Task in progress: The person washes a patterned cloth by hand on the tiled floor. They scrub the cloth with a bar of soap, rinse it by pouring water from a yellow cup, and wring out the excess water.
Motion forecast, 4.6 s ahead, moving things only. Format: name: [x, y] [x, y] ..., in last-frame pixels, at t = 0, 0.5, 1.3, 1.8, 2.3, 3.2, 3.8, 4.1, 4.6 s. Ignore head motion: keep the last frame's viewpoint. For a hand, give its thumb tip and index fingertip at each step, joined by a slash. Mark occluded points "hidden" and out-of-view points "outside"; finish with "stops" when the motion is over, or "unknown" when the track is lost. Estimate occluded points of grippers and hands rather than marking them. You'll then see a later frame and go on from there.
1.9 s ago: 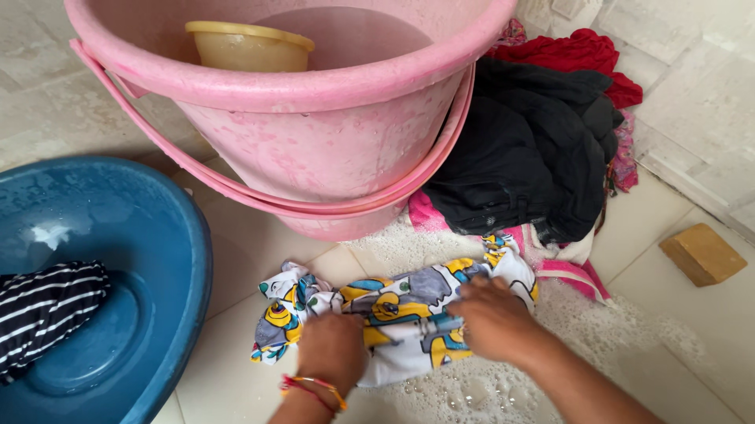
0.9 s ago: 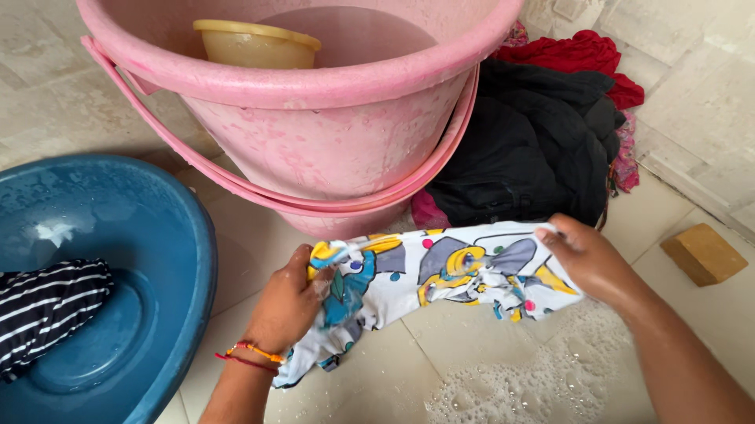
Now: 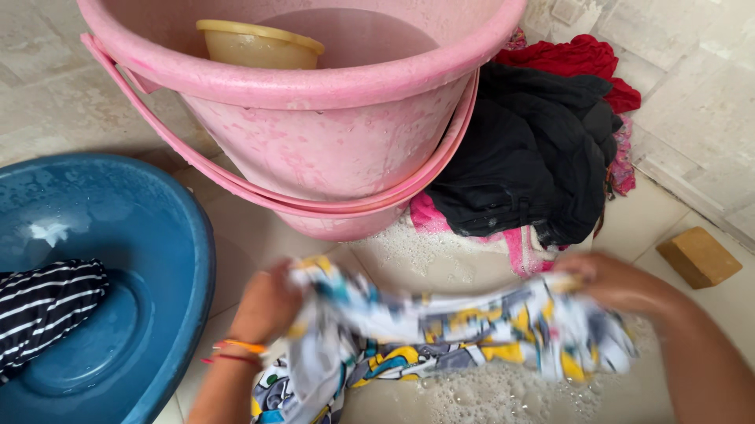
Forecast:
white cloth with colorful cartoon pattern: [431, 330] [412, 314] [379, 312] [368, 308] [384, 314] [405, 308] [417, 289] [417, 303] [411, 330]
left hand: [312, 296]/[297, 270] [377, 378]/[376, 377] [409, 380]/[369, 282] [415, 386]/[373, 289] [423, 389]/[372, 289] [396, 337]/[389, 286] [373, 343]/[366, 301] [360, 298]/[389, 298] [378, 279]/[382, 288]
right hand: [561, 298]/[552, 278] [489, 350]/[471, 338] [437, 336]/[427, 312] [429, 326]/[411, 305] [438, 320]/[422, 286] [430, 333]/[420, 286] [421, 328]/[405, 296] [396, 337]/[405, 311] [440, 285]/[444, 270]

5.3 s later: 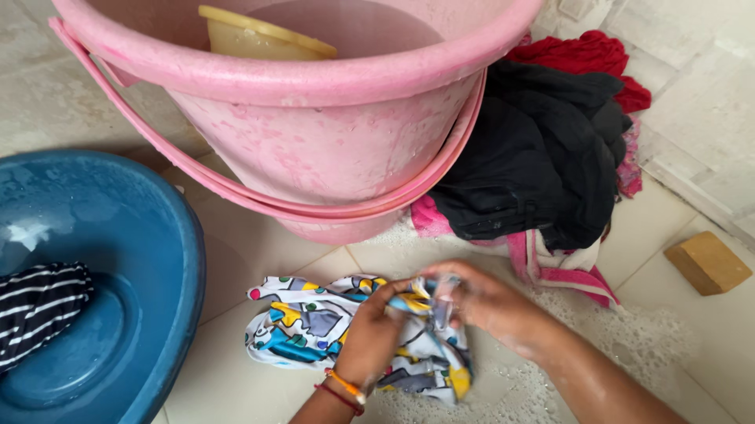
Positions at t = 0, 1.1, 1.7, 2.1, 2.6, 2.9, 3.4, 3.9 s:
white cloth with colorful cartoon pattern: [354, 327] [346, 327] [344, 326] [370, 320] [394, 304] [355, 319] [349, 326] [347, 322]
left hand: [413, 314]/[414, 287] [413, 327]/[424, 336] [421, 322]/[426, 331] [427, 291]/[423, 273] [379, 271]/[388, 262] [407, 293]/[424, 294] [422, 307]/[434, 317] [415, 313]/[424, 316]
right hand: [448, 290]/[434, 271] [410, 346]/[409, 338] [402, 358]/[401, 343] [445, 297]/[438, 274] [512, 256]/[487, 253] [426, 306]/[431, 301] [408, 360]/[413, 344] [424, 321]/[428, 322]

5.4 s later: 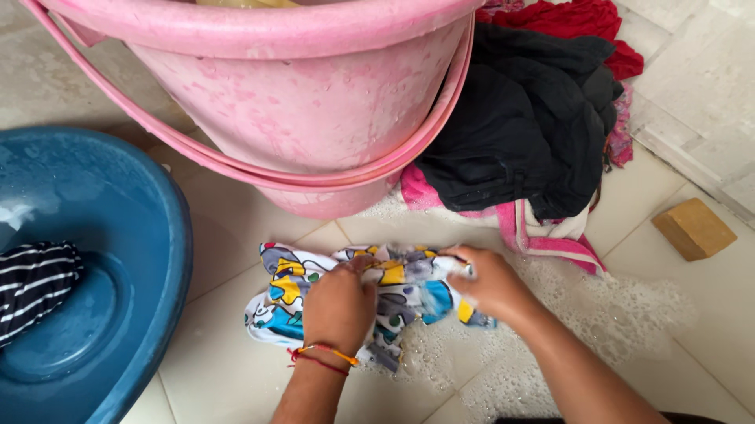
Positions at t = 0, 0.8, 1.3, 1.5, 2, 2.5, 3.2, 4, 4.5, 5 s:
white cloth with colorful cartoon pattern: [372, 294] [359, 309] [380, 264] [370, 267] [380, 274] [381, 274] [384, 273] [407, 258] [398, 266] [397, 266]
left hand: [366, 280]/[367, 256] [421, 272]/[428, 280] [409, 315]/[361, 298] [390, 316]/[375, 314] [367, 253]/[392, 257] [399, 274]/[394, 265] [394, 276]/[409, 279] [351, 231]/[344, 225] [349, 258]/[339, 249] [400, 274]/[389, 268]
right hand: [450, 281]/[442, 253] [455, 249]/[458, 246] [486, 296]/[498, 263] [472, 256]/[474, 233] [432, 276]/[423, 251] [397, 308]/[397, 307] [402, 301]/[403, 296] [496, 212]/[503, 207] [436, 257]/[453, 217] [395, 319]/[393, 312]

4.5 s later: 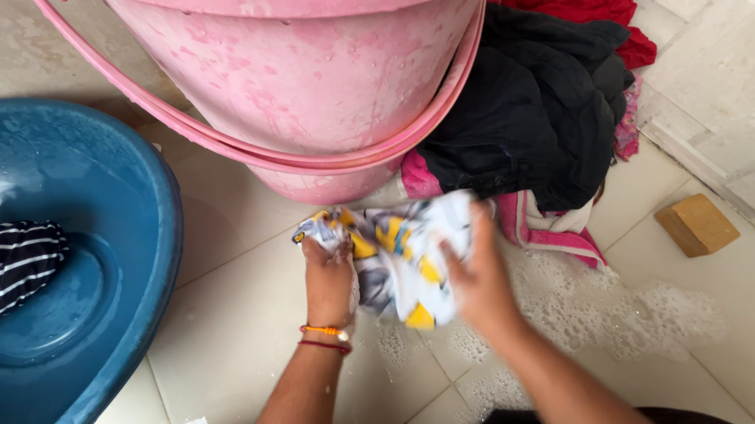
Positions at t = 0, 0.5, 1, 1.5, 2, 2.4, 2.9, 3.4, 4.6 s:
white cloth with colorful cartoon pattern: [399, 253] [398, 253] [404, 257] [402, 259] [432, 275] [409, 320] [438, 292] [383, 295] [440, 307]
left hand: [348, 243]/[337, 234] [401, 261]/[389, 255] [371, 263]/[322, 213] [390, 259]/[392, 240] [448, 300]/[436, 298] [369, 273]/[358, 250] [369, 230]/[375, 234] [349, 258]/[348, 241] [424, 257]/[435, 263]
right hand: [439, 244]/[458, 204] [395, 307]/[393, 300] [472, 243]/[492, 200] [401, 276]/[404, 258] [477, 226]/[481, 226] [412, 268]/[417, 239] [492, 214]/[498, 201] [397, 284]/[404, 246] [455, 233]/[446, 226]

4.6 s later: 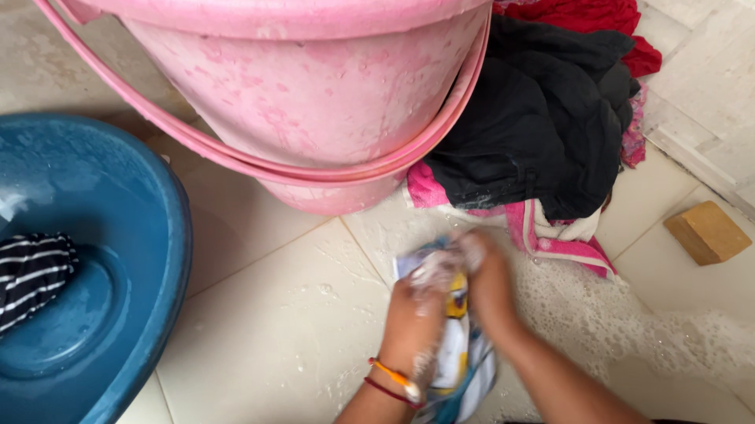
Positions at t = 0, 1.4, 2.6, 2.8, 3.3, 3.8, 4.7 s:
white cloth with colorful cartoon pattern: [448, 324] [424, 346] [410, 296] [426, 313] [419, 304] [411, 292] [425, 290]
left hand: [432, 273]/[443, 279] [404, 269]/[402, 269] [399, 283]/[362, 261] [399, 269]/[402, 265] [406, 274]/[389, 258] [386, 288]/[371, 263] [404, 264]/[411, 261]
right hand: [462, 248]/[452, 240] [423, 298]/[423, 270] [420, 282]/[436, 243] [423, 276]/[422, 264] [418, 266]/[432, 250] [407, 274]/[416, 262] [437, 273]/[428, 263]

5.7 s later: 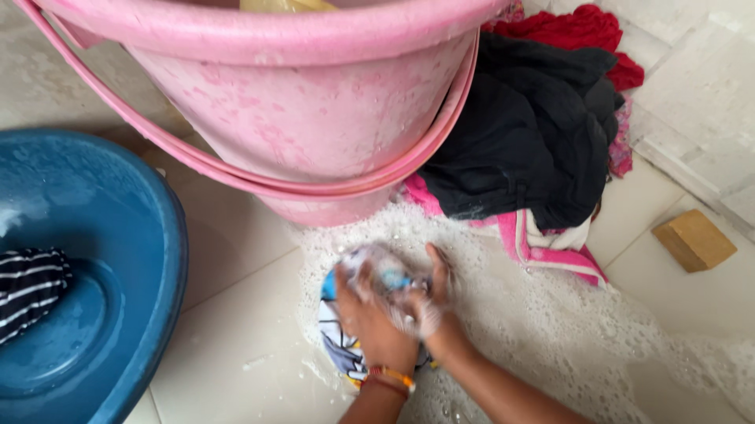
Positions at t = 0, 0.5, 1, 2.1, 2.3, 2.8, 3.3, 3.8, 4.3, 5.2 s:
white cloth with colorful cartoon pattern: [377, 304] [410, 310] [419, 293] [423, 291] [412, 301] [413, 299] [406, 328] [393, 292] [403, 303] [407, 325]
left hand: [405, 279]/[369, 261] [389, 283]/[357, 262] [413, 276]/[407, 262] [401, 268]/[402, 263] [402, 286]/[382, 269] [397, 279]/[383, 266] [382, 262]/[378, 264] [296, 245]/[279, 234] [351, 307]/[351, 292] [324, 291]/[320, 267]
right hand: [405, 279]/[420, 240] [414, 284]/[425, 252] [423, 272]/[421, 254] [419, 281]/[426, 251] [398, 287]/[412, 254] [396, 289]/[420, 247] [414, 340]/[408, 266] [521, 245]/[515, 228] [461, 294]/[458, 277] [477, 314]/[468, 274]

